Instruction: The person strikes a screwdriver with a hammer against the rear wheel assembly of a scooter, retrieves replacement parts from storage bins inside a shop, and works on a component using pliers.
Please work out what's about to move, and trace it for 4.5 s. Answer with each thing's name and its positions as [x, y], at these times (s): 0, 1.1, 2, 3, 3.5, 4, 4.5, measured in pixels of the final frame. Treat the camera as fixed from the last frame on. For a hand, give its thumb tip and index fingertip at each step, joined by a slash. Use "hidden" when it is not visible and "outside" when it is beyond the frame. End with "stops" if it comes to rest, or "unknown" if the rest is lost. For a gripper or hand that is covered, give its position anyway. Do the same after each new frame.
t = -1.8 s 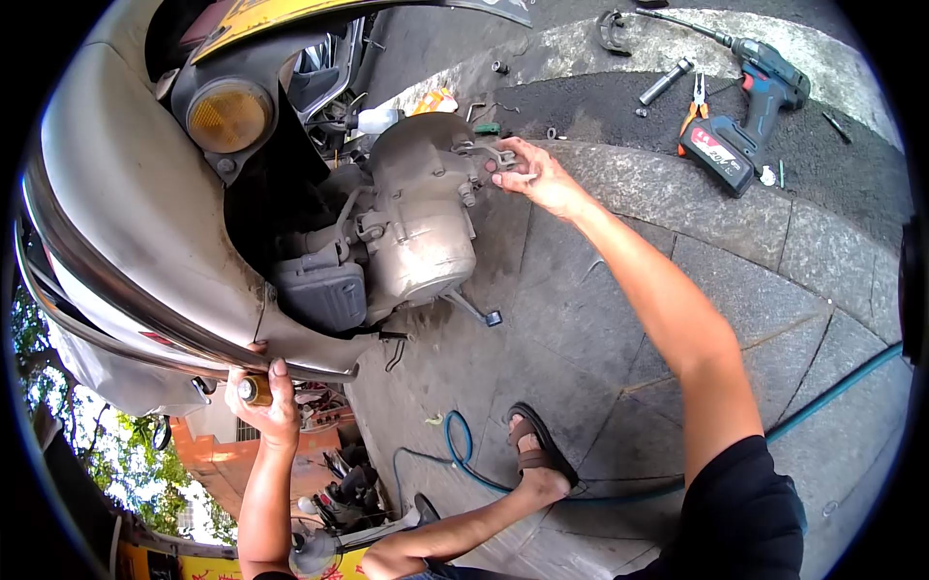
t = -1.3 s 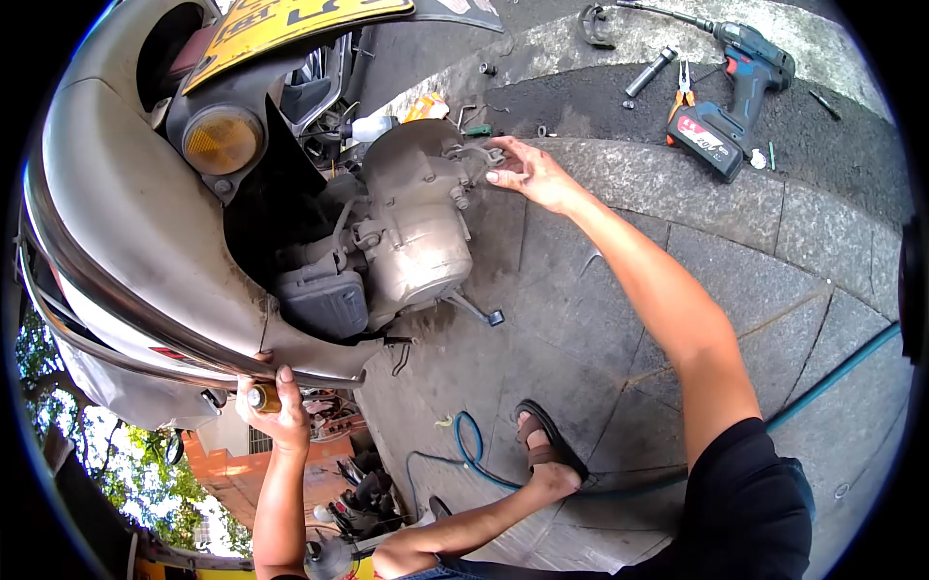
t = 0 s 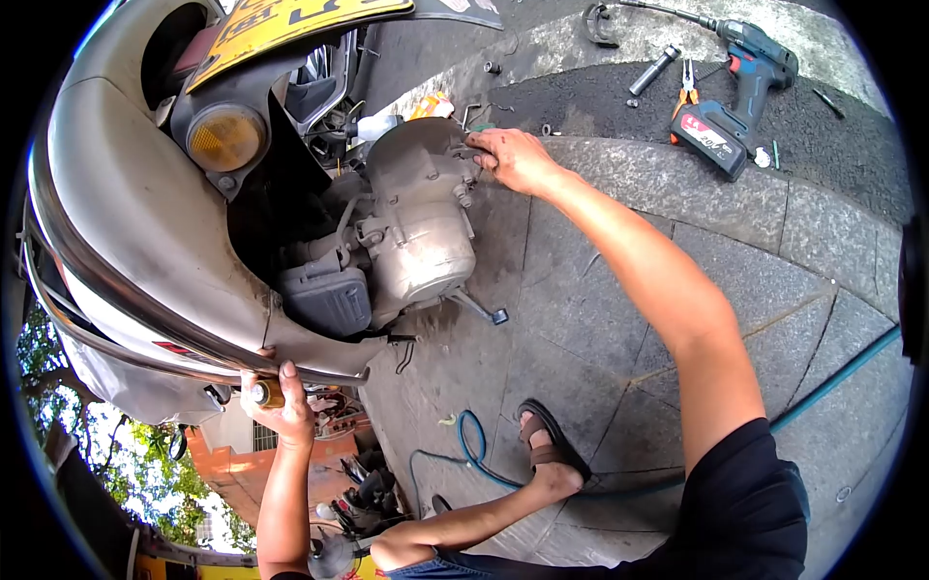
metal brake lever arm: [479, 151] [453, 142] [383, 143] [437, 150] [429, 147] [441, 144] [426, 147]

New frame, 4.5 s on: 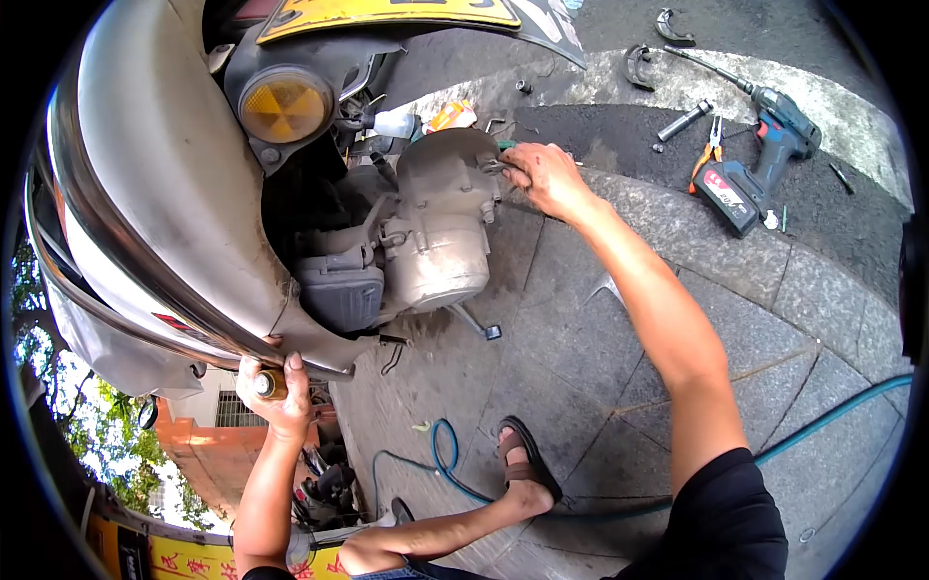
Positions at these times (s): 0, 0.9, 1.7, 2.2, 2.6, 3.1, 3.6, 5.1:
yellow-handled screwdriver: [270, 383] [268, 384] [261, 383] [264, 382] [266, 382] [269, 383] [459, 491] [572, 282]
steel pick hammer: [611, 289] [611, 289] [611, 289] [611, 289] [611, 289] [611, 350] [609, 388] [618, 352]
metal brake lever arm: [504, 168] [510, 169] [509, 172] [509, 175] [509, 177] [514, 173] [501, 198] [501, 198]
left hand: [292, 354]/[276, 347] [287, 354]/[272, 337] [284, 352]/[264, 336] [286, 352]/[272, 339] [287, 352]/[272, 339] [290, 352]/[273, 339] [504, 531]/[528, 534] [584, 286]/[595, 282]
right hand: [510, 170]/[508, 159] [504, 171]/[505, 154] [503, 171]/[505, 152] [503, 177]/[503, 158] [506, 178]/[507, 159] [520, 165]/[526, 140] [639, 330]/[651, 307] [653, 362]/[664, 344]

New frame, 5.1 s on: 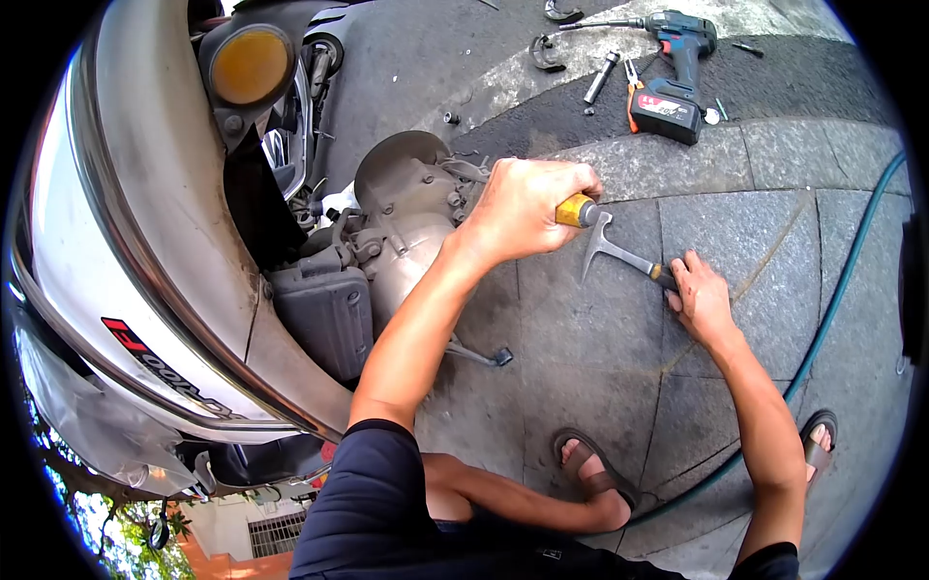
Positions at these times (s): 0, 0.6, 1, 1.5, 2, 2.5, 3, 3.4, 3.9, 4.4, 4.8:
steel pick hammer: [642, 264] [684, 315] [788, 442] [646, 321] [634, 305] [650, 316] [681, 336] [789, 477] [781, 386] [635, 323] [684, 371]
right hand: [676, 293]/[678, 269] [619, 358]/[620, 348] [710, 409]/[696, 369] [599, 363]/[604, 351] [606, 345]/[630, 335] [593, 350]/[611, 323] [618, 363]/[620, 333] [688, 420]/[682, 385] [678, 382]/[664, 362] [601, 349]/[612, 341] [606, 376]/[606, 372]

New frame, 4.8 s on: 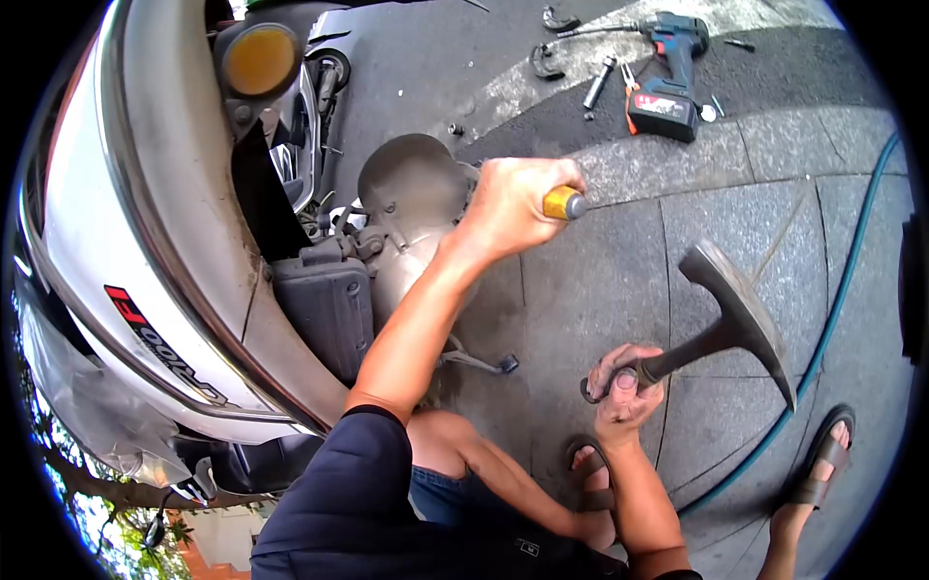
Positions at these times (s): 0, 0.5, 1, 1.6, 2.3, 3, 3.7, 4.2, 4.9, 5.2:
yellow-handled screwdriver: [552, 200] [550, 205] [556, 209] [510, 212] [531, 226] [533, 211] [532, 213] [540, 217] [530, 223] [532, 224]
steel pick hammer: [690, 349] [685, 319] [690, 318] outside [667, 483] [646, 396] [658, 399] [733, 514] [681, 557] [711, 575]
left hand: [567, 204]/[571, 190] [557, 201]/[563, 185] [565, 210]/[569, 199] [567, 210]/[574, 197] [575, 229]/[585, 211] [569, 213]/[574, 195] [568, 218]/[574, 199] [565, 218]/[570, 203] [564, 224]/[568, 208] [563, 226]/[567, 211]
right hand: [610, 370]/[610, 366] [622, 347]/[621, 350] [631, 361]/[641, 353] [776, 452]/[756, 447] [646, 433]/[630, 422] [583, 385]/[577, 372] [595, 388]/[596, 371] [679, 453]/[649, 418] [652, 463]/[632, 430] [661, 444]/[645, 415]

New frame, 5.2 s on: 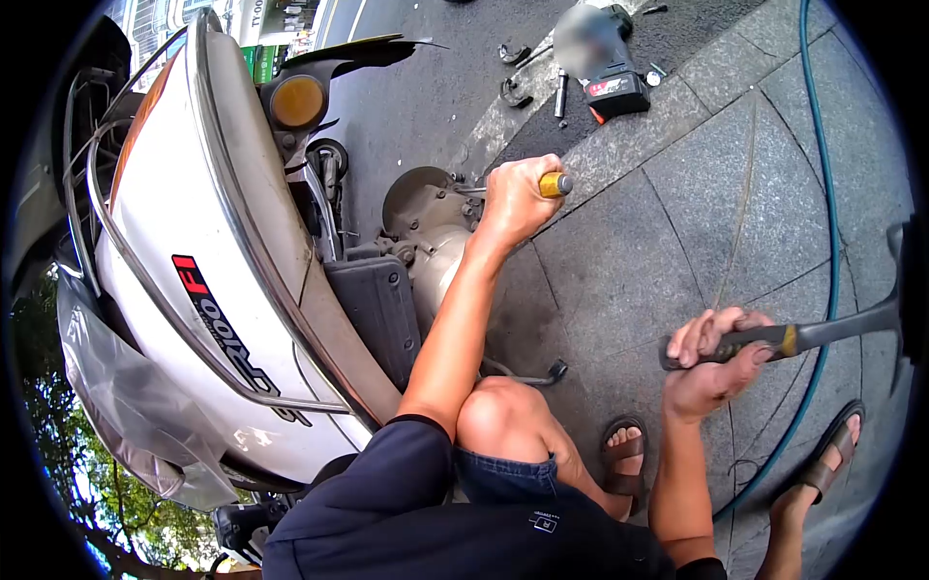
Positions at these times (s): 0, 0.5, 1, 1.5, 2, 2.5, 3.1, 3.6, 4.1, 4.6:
yellow-handled screwdriver: [527, 186] [525, 187] [593, 209] [520, 208] [516, 205] [511, 199] [613, 176] [624, 133] stops
steel pick hammer: [813, 335] [625, 265] [738, 290] [678, 287] [617, 286] [682, 294] [684, 276] [571, 129] stops
left hand: [557, 193]/[555, 179] [558, 194]/[559, 180] [645, 224]/[654, 210] [564, 203]/[569, 192] [561, 195]/[565, 184] [555, 187]/[560, 176] [631, 199]/[643, 140] [741, 499]/[784, 445] unknown
right hand: [708, 324]/[684, 311] [617, 312]/[613, 320] [725, 323]/[716, 344] [664, 329]/[665, 319] [619, 323]/[621, 320] [658, 326]/[652, 326] [679, 324]/[696, 310] unknown

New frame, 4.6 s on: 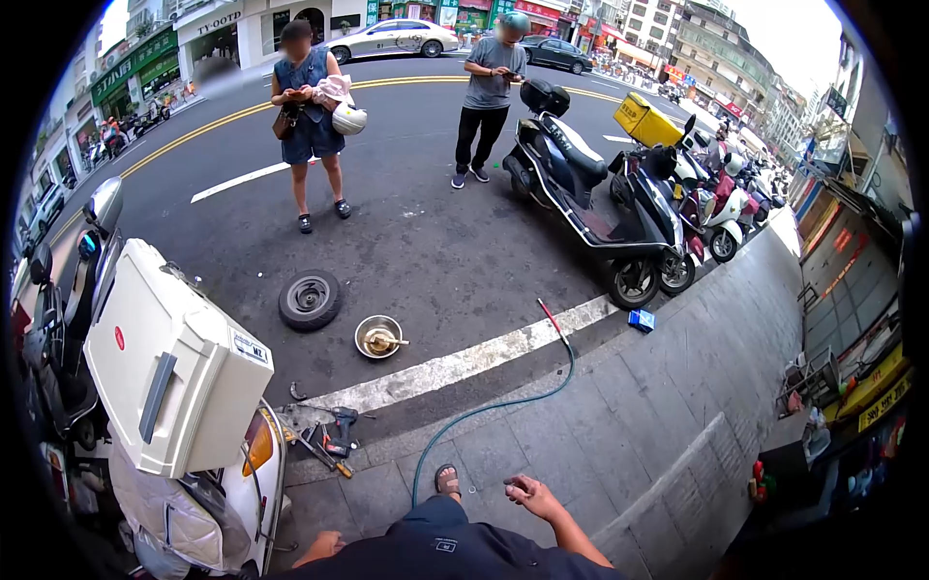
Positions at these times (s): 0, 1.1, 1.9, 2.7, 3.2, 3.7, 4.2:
small metal brake cam pin: hidden [192, 288] [192, 288] [192, 288] [197, 293] [185, 279] [160, 264]
left hand: [346, 534]/[346, 536] [351, 335]/[353, 344] [274, 271]/[277, 275] [196, 232]/[199, 238] [251, 186]/[257, 183] [237, 200]/[240, 199] [221, 230]/[223, 235]
right hand: [508, 487]/[507, 483] [423, 172]/[424, 177] [318, 175]/[320, 177] [193, 240]/[195, 240] [196, 294]/[194, 293] [187, 279]/[186, 280] [160, 264]/[161, 259]

